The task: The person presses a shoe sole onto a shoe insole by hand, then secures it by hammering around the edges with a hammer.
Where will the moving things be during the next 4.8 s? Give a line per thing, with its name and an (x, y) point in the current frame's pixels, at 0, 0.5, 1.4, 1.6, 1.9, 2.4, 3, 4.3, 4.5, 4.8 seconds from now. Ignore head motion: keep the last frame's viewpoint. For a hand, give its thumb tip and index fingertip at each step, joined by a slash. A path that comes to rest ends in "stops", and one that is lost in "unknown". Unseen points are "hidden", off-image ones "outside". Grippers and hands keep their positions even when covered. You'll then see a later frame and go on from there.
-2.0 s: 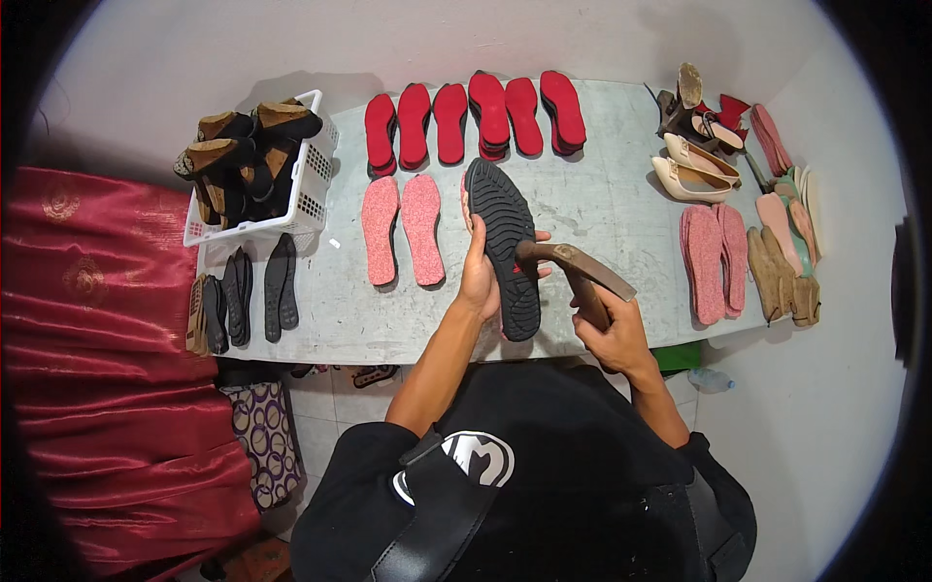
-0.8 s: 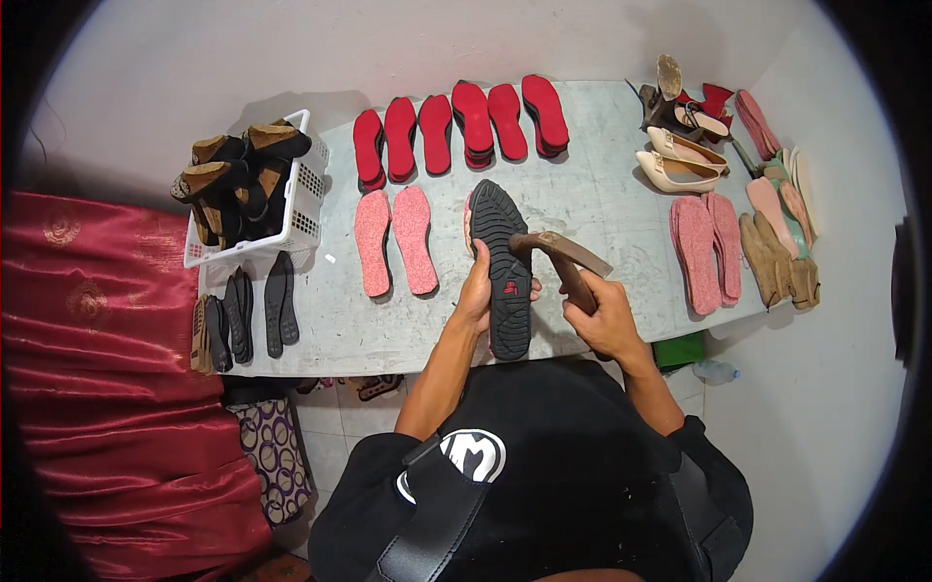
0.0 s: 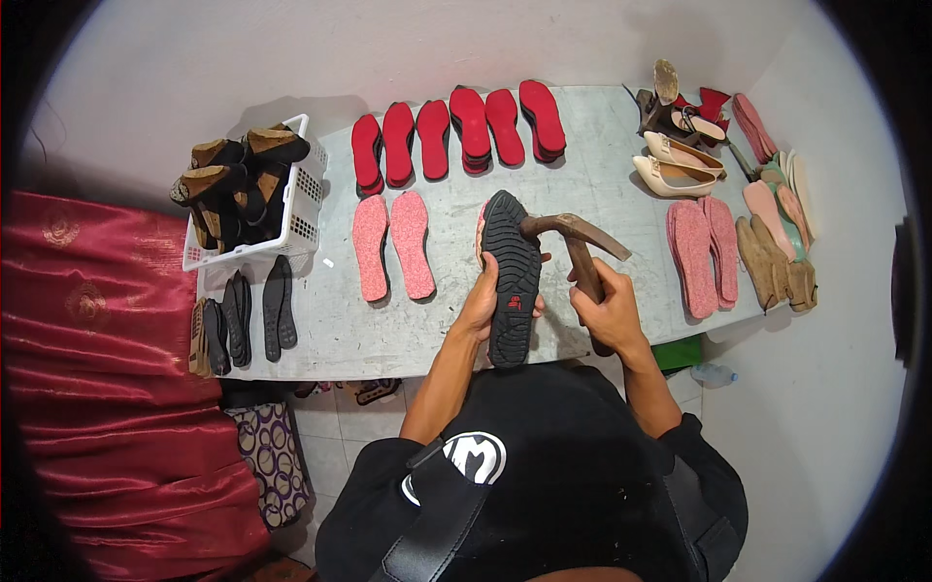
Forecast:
shoe with black rubber sole and pink insole: (514, 276) (519, 277) (526, 273) (525, 267) (525, 263) (526, 255) (522, 255) (507, 221) (508, 221) (507, 212)
hammer with wooden handle: (578, 253) (583, 242) (573, 232) (568, 237) (569, 237) (570, 243) (565, 264) (562, 276) (567, 268) (572, 283)
left hand: (483, 249)/(536, 253) (484, 248)/(544, 256) (482, 240)/(551, 248) (480, 238)/(545, 243) (479, 234)/(544, 240) (485, 226)/(544, 230) (481, 223)/(540, 226) (459, 191)/(521, 191) (466, 184)/(523, 187) (489, 179)/(529, 192)
right hand: (576, 292)/(577, 282) (580, 277)/(580, 268) (573, 263)/(571, 251) (568, 271)/(563, 252) (567, 273)/(559, 246) (565, 276)/(562, 260) (558, 294)/(553, 269) (556, 302)/(555, 280) (561, 304)/(562, 296) (564, 307)/(566, 298)

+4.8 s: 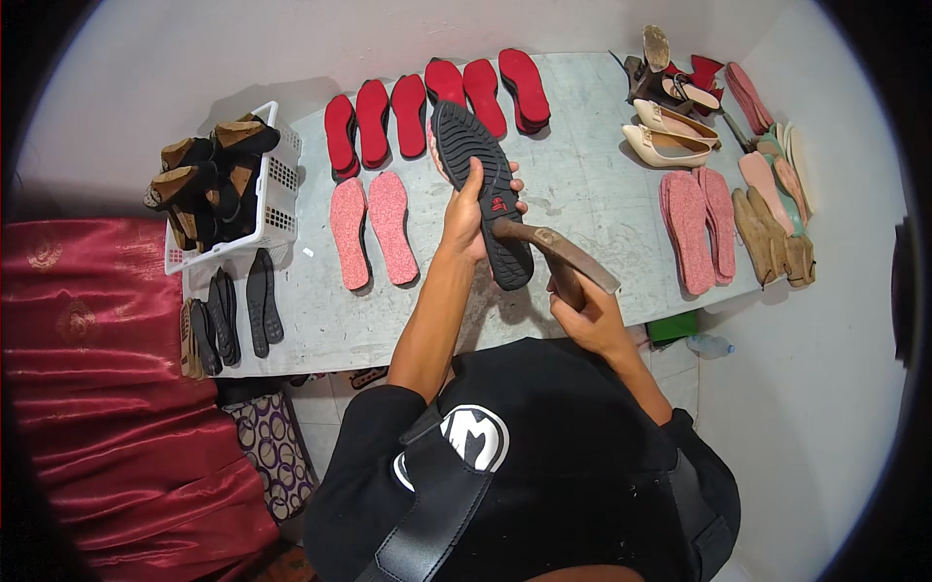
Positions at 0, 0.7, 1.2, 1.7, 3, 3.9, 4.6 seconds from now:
shoe with black rubber sole and pink insole: (488, 191) (476, 193) (473, 194) (475, 195) (510, 230) (513, 259) (520, 265)
hammer with wooden handle: (561, 265) (563, 283) (572, 293) (580, 279) (587, 268) (594, 261) (604, 239)
left hand: (467, 156)/(511, 167) (444, 154)/(495, 157) (440, 153)/(489, 154) (440, 158)/(492, 158) (489, 196)/(528, 194) (504, 234)/(533, 230) (514, 242)/(539, 230)
right hand: (553, 291)/(554, 282) (559, 318)/(554, 300) (569, 324)/(564, 308) (580, 312)/(576, 295) (583, 300)/(583, 284) (586, 295)/(587, 284) (594, 278)/(594, 267)

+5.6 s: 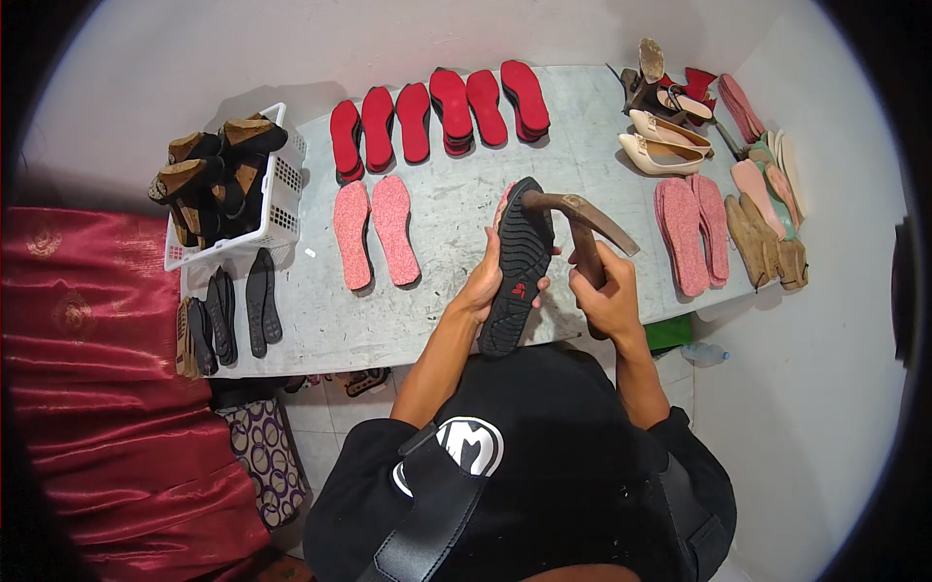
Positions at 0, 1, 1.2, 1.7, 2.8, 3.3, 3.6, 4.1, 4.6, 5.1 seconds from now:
shoe with black rubber sole and pink insole: (521, 266) (514, 259) (509, 254) (502, 237) (521, 259) (520, 263) (517, 259) (505, 241) (499, 229) (495, 224)
hammer with wooden handle: (584, 239) (561, 268) (566, 264) (562, 269) (572, 223) (586, 228) (596, 238) (587, 262) (573, 269) (567, 280)
left hand: (484, 223)/(546, 231) (474, 217)/(534, 229) (469, 213)/(530, 222) (462, 203)/(523, 202) (483, 222)/(543, 229) (472, 226)/(543, 227) (469, 223)/(538, 222) (453, 206)/(523, 200) (449, 192)/(510, 186) (459, 186)/(509, 188)
right hand: (575, 271)/(576, 262) (555, 300)/(558, 291) (554, 299)/(559, 293) (549, 303)/(553, 296) (560, 256)/(561, 250) (570, 260)/(574, 256) (575, 270)/(579, 267) (569, 295)/(572, 291) (559, 304)/(563, 299) (558, 315)/(563, 308)

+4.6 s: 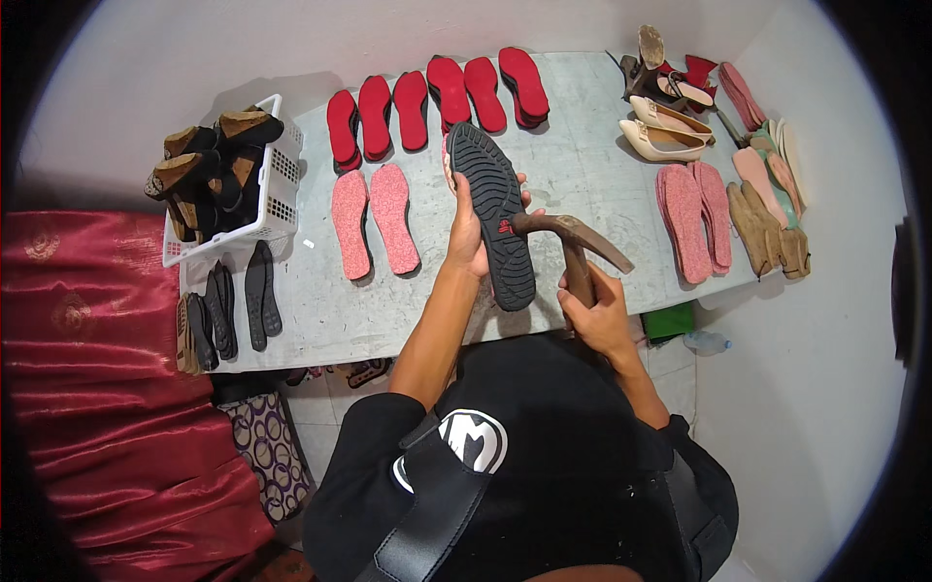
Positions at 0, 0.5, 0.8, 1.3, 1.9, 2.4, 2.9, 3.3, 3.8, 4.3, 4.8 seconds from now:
shoe with black rubber sole and pink insole: (498, 215) (494, 211) (487, 204) (478, 198) (482, 201) (491, 209) (502, 217) (508, 219) (496, 230) (494, 233) (507, 234)
hammer with wooden handle: (574, 255) (568, 266) (582, 273) (578, 282) (568, 298) (562, 287) (563, 266) (564, 261) (563, 263) (566, 270) (557, 267)
left hand: (446, 179)/(509, 172) (457, 173)/(508, 174) (447, 163)/(505, 162) (442, 158)/(487, 150) (452, 162)/(482, 154) (463, 169)/(493, 164) (478, 178)/(510, 177) (487, 185)/(518, 185) (471, 195)/(508, 192) (465, 197)/(502, 192) (478, 203)/(514, 202)
right hand: (561, 291)/(565, 286) (559, 301)/(564, 295) (569, 309)/(574, 299) (572, 317)/(573, 303) (569, 328)/(571, 309) (564, 319)/(560, 295) (562, 305)/(563, 293) stops

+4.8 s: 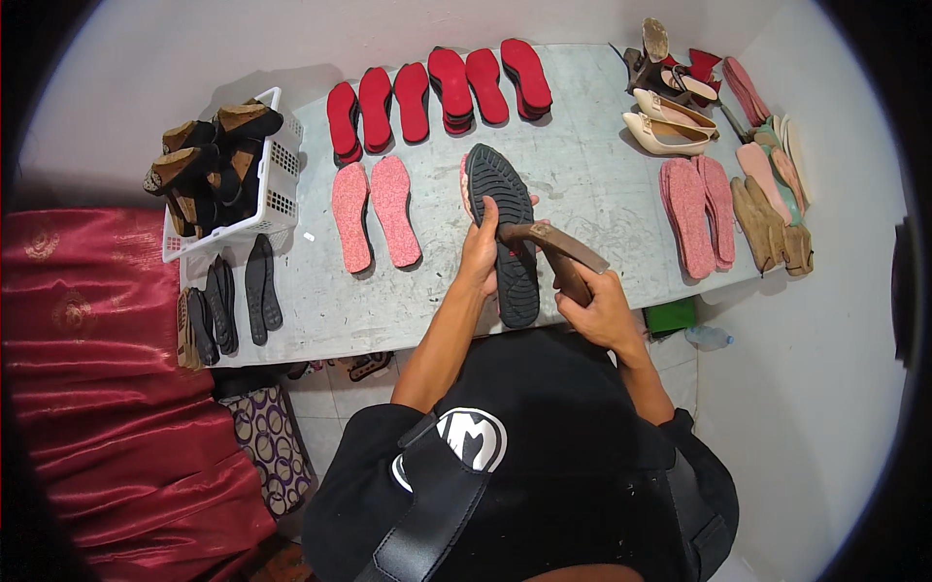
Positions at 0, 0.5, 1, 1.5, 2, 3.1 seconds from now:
shoe with black rubber sole and pink insole: (510, 227) (509, 240) (516, 250) (524, 252) (536, 250) (519, 229)
hammer with wooden handle: (561, 260) (567, 245) (552, 250) (559, 235) (595, 215) (608, 233)
left hand: (481, 195)/(517, 195) (528, 255)/(533, 213) (531, 265)/(532, 222) (544, 271)/(544, 229) (551, 277)/(557, 226) (536, 254)/(538, 197)
right hand: (561, 296)/(561, 284) (569, 288)/(566, 275) (558, 284)/(553, 269) (559, 269)/(559, 261) (576, 249)/(577, 243) (586, 269)/(588, 265)

